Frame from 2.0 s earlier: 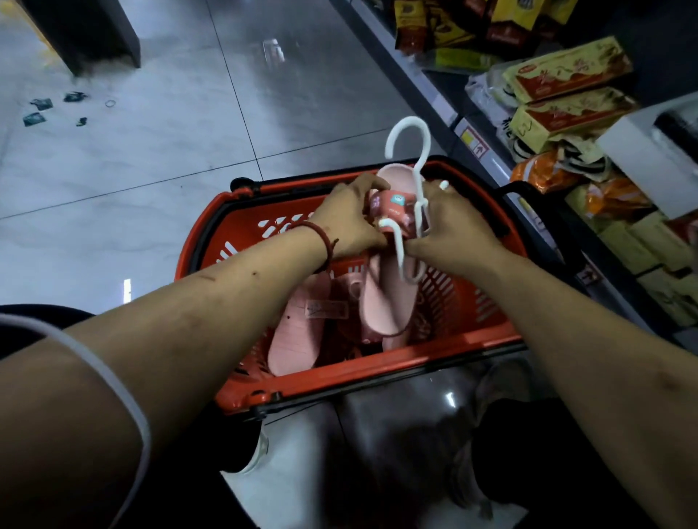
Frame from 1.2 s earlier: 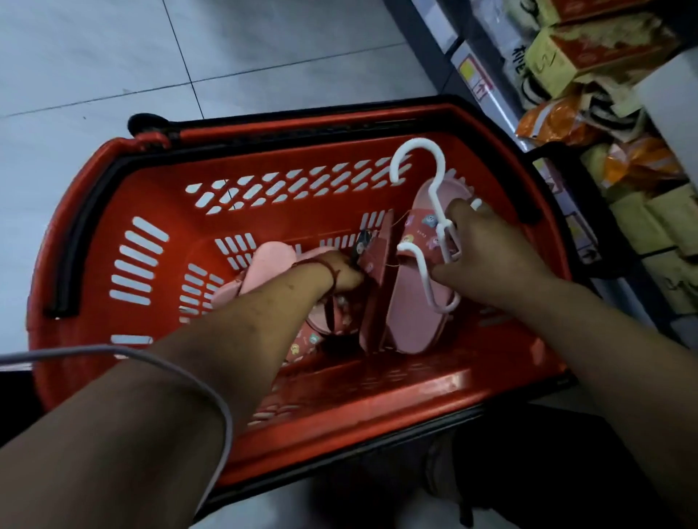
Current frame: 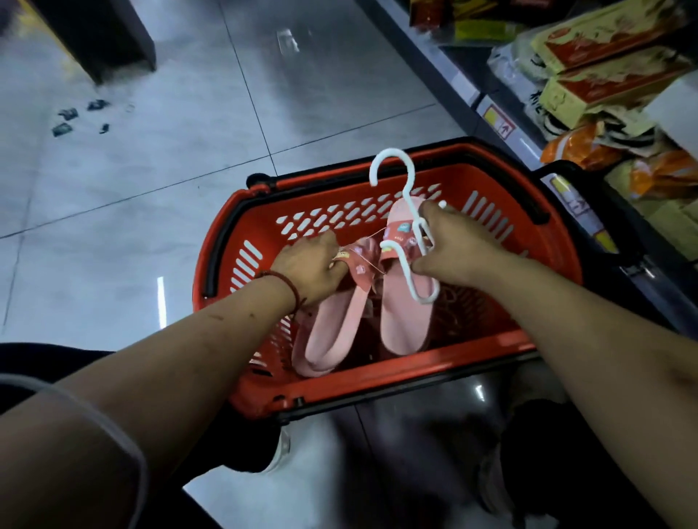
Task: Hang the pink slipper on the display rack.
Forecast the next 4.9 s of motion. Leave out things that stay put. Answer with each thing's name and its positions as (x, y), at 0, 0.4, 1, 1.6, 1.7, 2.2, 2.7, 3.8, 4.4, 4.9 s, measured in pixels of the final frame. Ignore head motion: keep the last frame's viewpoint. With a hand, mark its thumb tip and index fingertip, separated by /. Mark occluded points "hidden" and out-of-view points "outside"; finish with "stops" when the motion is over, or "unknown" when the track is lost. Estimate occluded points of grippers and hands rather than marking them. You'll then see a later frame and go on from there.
pink slipper with patterned strap: (406, 278) (414, 290) (386, 315) (386, 315) (386, 315) (386, 315) (386, 315) (421, 229) (415, 271) (419, 274)
pink slipper with patterned strap: (342, 305) (336, 296) (327, 265) (350, 271) (348, 267) (354, 260) (319, 261) (331, 285) (343, 251) (356, 239)
white plastic slipper hanger: (414, 227) (412, 243) (394, 251) (397, 232) (397, 220) (382, 206) (348, 219) (369, 234) (373, 191) (404, 191)
left hand: (344, 258)/(330, 254) (340, 283)/(313, 252) (330, 260)/(316, 211) (357, 278)/(350, 222) (357, 286)/(351, 225) (370, 236)/(358, 240) (331, 244)/(321, 251) (345, 257)/(329, 263) (347, 224)/(337, 229) (371, 219)/(367, 216)
right hand: (411, 265)/(421, 232) (408, 270)/(419, 244) (375, 272)/(384, 263) (385, 270)/(390, 249) (393, 252)/(395, 235) (383, 231)/(382, 214) (436, 256)/(416, 246) (456, 197)/(453, 202) (431, 215)/(428, 220) (423, 218)/(433, 200)

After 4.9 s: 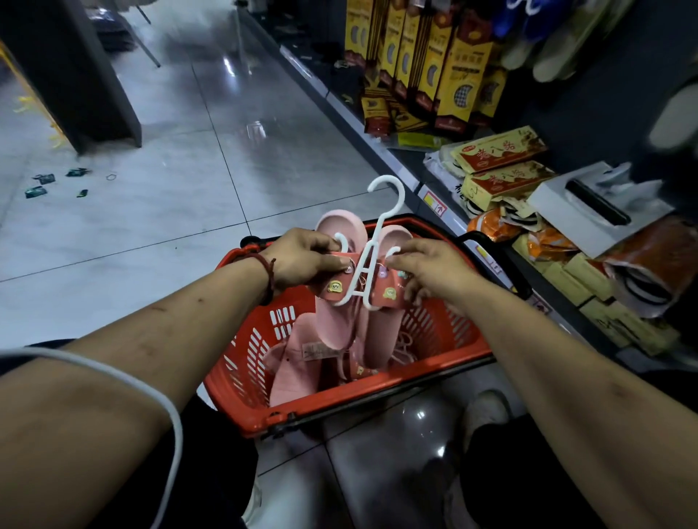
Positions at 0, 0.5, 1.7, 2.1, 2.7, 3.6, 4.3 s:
pink slipper with patterned strap: (385, 294) (452, 302) outside hidden hidden outside hidden
pink slipper with patterned strap: (338, 279) (366, 297) outside outside outside outside outside
white plastic slipper hanger: (371, 247) (404, 253) outside outside hidden outside outside
left hand: (349, 265)/(345, 263) (387, 273)/(373, 284) outside outside outside outside outside
right hand: (384, 265)/(390, 254) (421, 279)/(437, 262) outside outside unknown

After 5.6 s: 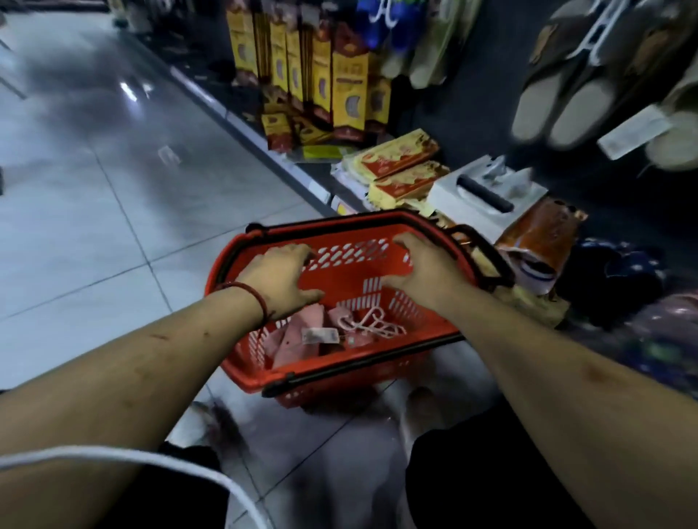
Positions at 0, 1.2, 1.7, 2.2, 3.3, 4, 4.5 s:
pink slipper with patterned strap and white tag: (299, 338) (299, 338) (256, 358) (143, 418) (107, 408) (1, 380) (62, 344)
white plastic slipper hanger: (376, 324) (376, 324) (376, 324) (259, 367) (262, 379) (242, 321) (187, 274)
left hand: (325, 294)/(312, 256) (296, 355)/(293, 329) (239, 378)/(236, 355) (126, 449)/(136, 419) (96, 450)/(104, 413) (35, 344)/(11, 262) (70, 313)/(51, 252)
right hand: (379, 281)/(392, 238) (363, 352)/(363, 334) (320, 384)/(321, 366) (262, 411)/(248, 389) (222, 384)/(233, 369) (224, 335)/(223, 324) (143, 292)/(158, 298)

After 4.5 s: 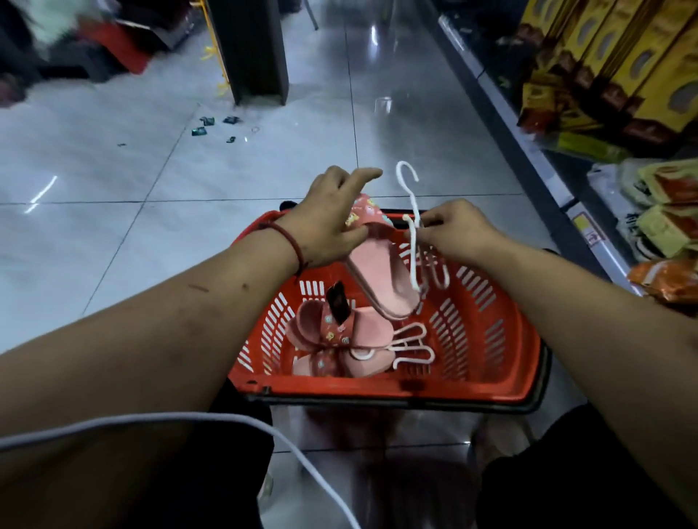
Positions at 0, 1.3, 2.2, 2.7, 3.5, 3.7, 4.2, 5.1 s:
pink slipper with patterned strap and white tag: (377, 256) (363, 261) (338, 243) (336, 238) (339, 246) (374, 269) (394, 315) (402, 317)
pink slipper with patterned strap and blue tag: (344, 326) (344, 326) (344, 326) (344, 326) (344, 326) (344, 326) (333, 327) (329, 280)
white plastic slipper hanger: (416, 227) (365, 202) (396, 207) (385, 213) (392, 202) (370, 210) (372, 268) (390, 280)
left hand: (368, 229)/(375, 172) (367, 225)/(351, 184) (325, 242)/(331, 196) (333, 235)/(324, 183) (341, 239)/(325, 194) (379, 241)/(364, 204) (339, 315)/(320, 295) (321, 266)/(323, 256)
right hand: (411, 234)/(419, 244) (379, 223)/(375, 228) (395, 210)/(394, 220) (384, 216)/(384, 225) (370, 232)/(376, 203) (371, 256)/(357, 203) (394, 300)/(389, 267) (401, 317)/(403, 266)

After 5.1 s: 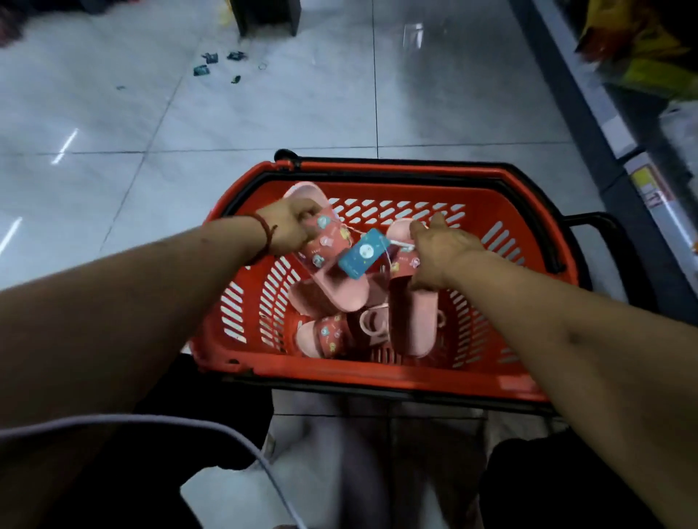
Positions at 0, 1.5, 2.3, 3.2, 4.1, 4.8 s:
pink slipper with patterned strap and white tag: (412, 288) (380, 308) (341, 282) (383, 238) (449, 166) (397, 210)
pink slipper with patterned strap and blue tag: (326, 247) (326, 229) (306, 146) (310, 171) (336, 241) (326, 180)
white plastic slipper hanger: (401, 244) (376, 143) (355, 58) (353, 87) (395, 178) (379, 123)
left hand: (319, 228)/(322, 217) (353, 172)/(343, 187) (324, 105)/(317, 113) (323, 117)/(313, 137) (375, 194)/(352, 210) (350, 145)/(327, 168)
right hand: (410, 290)/(416, 230) (367, 152)/(373, 158) (387, 262)/(386, 240) (390, 202)/(389, 210) (463, 98)/(454, 112) (391, 161)/(428, 150)

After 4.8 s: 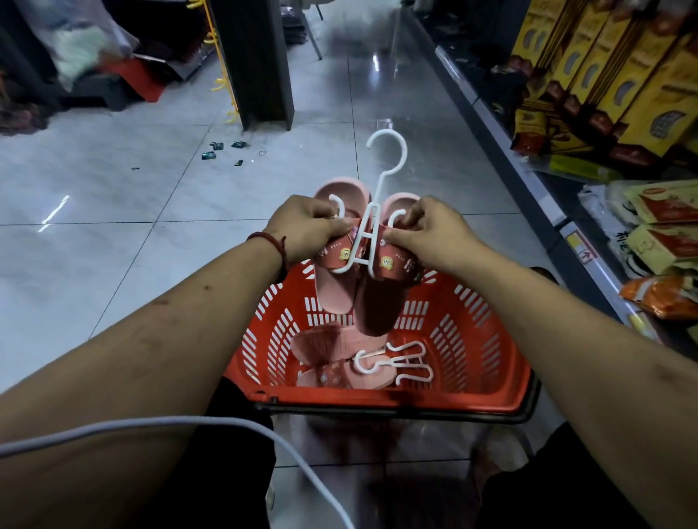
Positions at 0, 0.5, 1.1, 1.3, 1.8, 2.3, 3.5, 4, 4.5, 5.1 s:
pink slipper with patterned strap and white tag: (389, 265) (415, 263) outside outside hidden hidden hidden hidden hidden hidden
pink slipper with patterned strap and blue tag: (339, 247) (354, 248) (605, 220) outside hidden hidden hidden hidden hidden hidden
white plastic slipper hanger: (372, 208) (392, 205) outside outside hidden hidden hidden hidden hidden hidden
left hand: (352, 223)/(335, 238) (363, 243)/(359, 235) (603, 207)/(594, 172) outside unknown
right hand: (381, 233)/(405, 225) (406, 235)/(404, 225) outside outside unknown

